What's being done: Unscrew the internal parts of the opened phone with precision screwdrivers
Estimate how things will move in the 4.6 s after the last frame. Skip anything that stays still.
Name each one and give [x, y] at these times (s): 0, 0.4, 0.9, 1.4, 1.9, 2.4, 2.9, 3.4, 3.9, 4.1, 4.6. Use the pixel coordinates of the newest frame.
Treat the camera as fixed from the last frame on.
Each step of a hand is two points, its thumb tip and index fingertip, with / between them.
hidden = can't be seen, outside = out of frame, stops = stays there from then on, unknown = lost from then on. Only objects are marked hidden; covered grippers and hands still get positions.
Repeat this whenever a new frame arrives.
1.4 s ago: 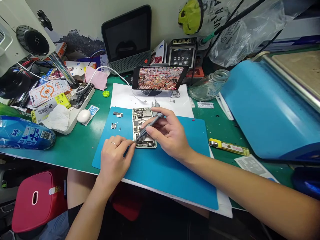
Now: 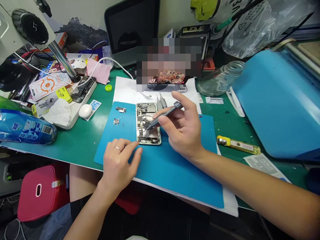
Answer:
gray precision screwdriver: [161, 117] [161, 121] [159, 127] [153, 129] stops
left hand: [139, 147]/[139, 142] [145, 154]/[144, 138] [147, 154]/[143, 139] [147, 154]/[143, 138] stops
right hand: [159, 119]/[169, 96] [157, 127]/[165, 109] [153, 131]/[160, 115] [154, 133]/[157, 116] [155, 132]/[152, 121] [155, 133]/[152, 123] [156, 131]/[153, 123] [156, 132]/[153, 122] [155, 132]/[155, 123] [152, 133]/[154, 124] [156, 132]/[157, 125]

